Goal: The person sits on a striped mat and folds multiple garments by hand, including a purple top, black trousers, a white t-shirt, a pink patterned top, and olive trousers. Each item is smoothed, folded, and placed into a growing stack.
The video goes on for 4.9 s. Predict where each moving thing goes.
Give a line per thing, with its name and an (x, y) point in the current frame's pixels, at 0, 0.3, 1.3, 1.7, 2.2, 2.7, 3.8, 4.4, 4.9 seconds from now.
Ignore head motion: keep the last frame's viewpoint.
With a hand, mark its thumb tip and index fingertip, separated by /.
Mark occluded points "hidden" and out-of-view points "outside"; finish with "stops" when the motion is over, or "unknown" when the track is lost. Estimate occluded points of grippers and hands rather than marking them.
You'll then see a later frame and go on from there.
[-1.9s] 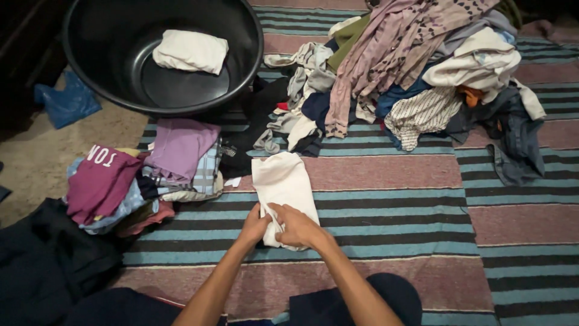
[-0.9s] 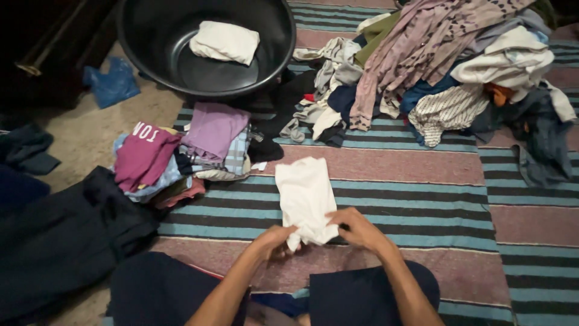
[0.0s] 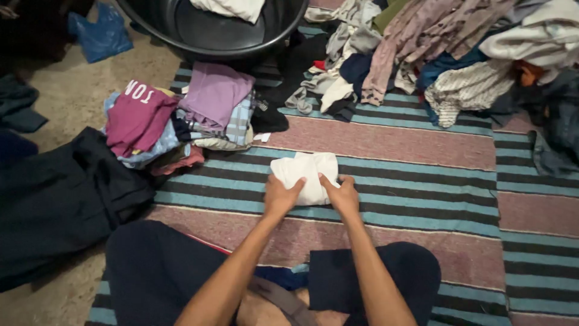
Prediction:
white t-shirt: (306, 177) (299, 185) (207, 189) (208, 195) stops
pink heart-patterned top: (430, 32) (430, 32) (430, 32) (430, 32) (430, 32) outside (471, 107) (398, 199) (407, 196)
left hand: (303, 180)/(277, 179) (286, 183)/(286, 183) (252, 203)/(228, 174) (265, 216)/(245, 183) (327, 185)/(321, 158) (341, 147)/(338, 128) (306, 219)/(303, 212) (278, 279)/(266, 271) (276, 212)/(274, 209)
right hand: (323, 179)/(344, 181) (310, 187)/(304, 184) (264, 191)/(262, 187) (290, 197)/(288, 191) (337, 172)/(353, 149) (376, 112)/(385, 110) (285, 242)/(282, 240) (319, 194)/(340, 193) (336, 206)/(330, 201)

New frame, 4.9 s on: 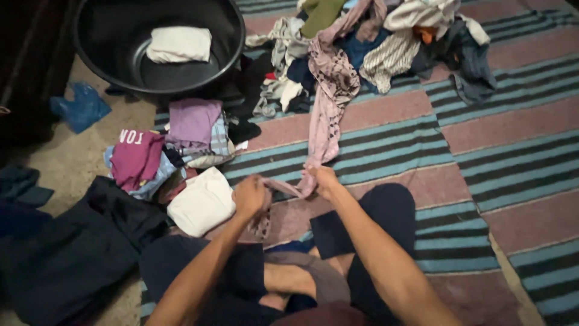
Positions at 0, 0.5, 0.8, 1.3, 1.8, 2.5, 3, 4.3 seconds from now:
pink heart-patterned top: (329, 104) (314, 143) (307, 139) (293, 133) (280, 147) (305, 130) (322, 134) (361, 3)
left hand: (262, 180)/(259, 181) (291, 182)/(286, 182) (282, 190)/(280, 197) (280, 184)/(267, 169) (269, 151)/(267, 135) (215, 106)/(216, 96) (245, 91)/(262, 91) outside
right hand: (308, 166)/(303, 164) (269, 233)/(267, 233) (300, 188)/(306, 195) (289, 163)/(290, 171) (297, 104)/(294, 105) (389, 75)/(385, 76) (420, 113)/(426, 118) outside

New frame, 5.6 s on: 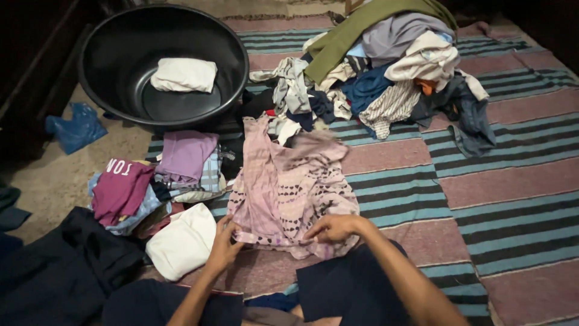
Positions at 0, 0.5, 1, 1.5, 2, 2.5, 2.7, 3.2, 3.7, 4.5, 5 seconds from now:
pink heart-patterned top: (289, 195) (296, 189) (318, 179) (316, 183) (314, 190) (313, 187) (309, 184) (308, 192) (306, 184) stops
left hand: (243, 241)/(239, 229) (255, 222)/(247, 214) (331, 227)/(339, 196) (295, 243)/(304, 225) (287, 250)/(295, 237) (287, 235)/(292, 223) (286, 209)/(288, 199) (285, 198)/(288, 192) (279, 162)/(264, 160) (287, 209)/(281, 209) (271, 218)/(265, 217)
right hand: (321, 241)/(308, 238) (325, 256)/(313, 231) (328, 253)/(322, 247) (334, 230)/(326, 223) (356, 222)/(328, 200) (357, 239)/(332, 221) (341, 252)/(324, 217) (339, 234)/(323, 226) (333, 187)/(347, 185) (335, 161)/(353, 155) (328, 154)/(330, 157)

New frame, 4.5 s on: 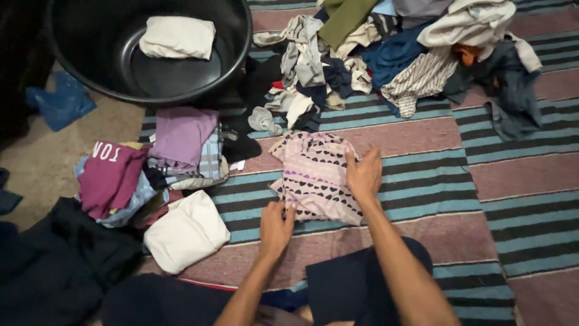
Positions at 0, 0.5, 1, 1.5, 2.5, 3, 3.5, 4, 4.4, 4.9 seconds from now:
pink heart-patterned top: (317, 177) (312, 177) (311, 176) (309, 172) (308, 175) (300, 215) (305, 215) (298, 210) (292, 209) (276, 210)
left hand: (292, 207)/(285, 206) (274, 217)/(267, 215) (286, 141)/(280, 142) (282, 149)/(257, 151) (292, 189)/(291, 186) (262, 208)/(258, 221) (288, 225)/(291, 202) (295, 221)/(298, 191) (277, 209)/(249, 190) (255, 195)/(255, 199)
right hand: (349, 151)/(371, 145) (339, 140)/(341, 142) (347, 158)/(351, 161) (342, 153)/(359, 156) (331, 168)/(327, 174) (330, 201)/(340, 209) (326, 203)/(346, 191) (294, 211)/(304, 186) (299, 209)/(322, 180) (294, 204)/(294, 201)

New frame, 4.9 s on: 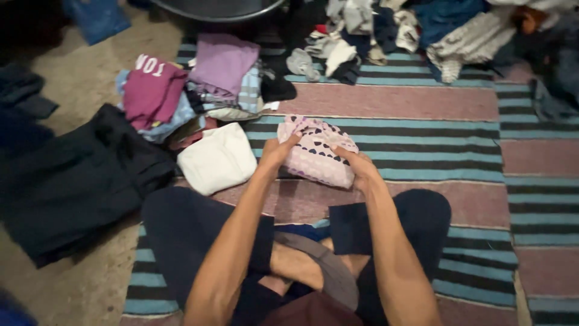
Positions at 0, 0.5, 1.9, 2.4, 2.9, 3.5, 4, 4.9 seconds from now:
pink heart-patterned top: (317, 152) (217, 152) (222, 161) (215, 161) stops
left hand: (298, 135)/(294, 141) (185, 151)/(142, 140) (244, 159)/(223, 134) (335, 123)/(326, 100) (385, 13)/(386, 3) outside (412, 9)/(407, 8) (359, 137)/(362, 133)
right hand: (334, 150)/(332, 149) (227, 137)/(245, 117) (245, 146)/(242, 129) (346, 113)/(363, 89) (383, 70)/(400, 57) (387, 64)/(408, 50) (381, 70)/(407, 51) (482, 60)/(450, 54)

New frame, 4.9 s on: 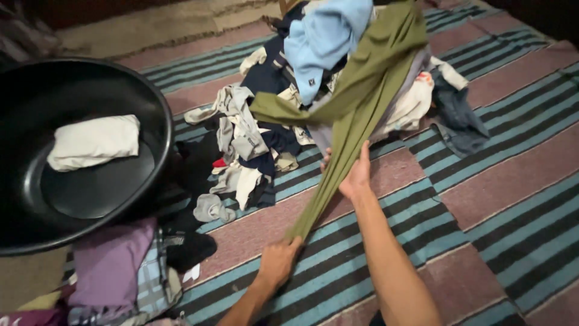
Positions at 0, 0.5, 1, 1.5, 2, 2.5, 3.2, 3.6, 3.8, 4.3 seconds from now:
olive trousers: (366, 86) (342, 162) (311, 234) (251, 246) (247, 241) (247, 242) (232, 287) outside outside outside
lavender-grey garment: (403, 91) (403, 91) (403, 91) (403, 91) (373, 164) (293, 63) (278, 166) stops
left hand: (294, 251)/(296, 244) (238, 303)/(233, 292) (288, 317)/(278, 289) (192, 300)/(188, 299) (184, 299)/(179, 306) (219, 285)/(184, 286) (260, 298)/(241, 270) (232, 306)/(237, 287) (235, 292)/(224, 288) (185, 305)/(141, 298)
right hand: (363, 143)/(334, 146) (300, 229)/(301, 229) outside (347, 229)/(350, 235) (377, 171)/(372, 169) (303, 150)/(305, 133) (265, 265)/(279, 240) outside/(253, 299) outside outside

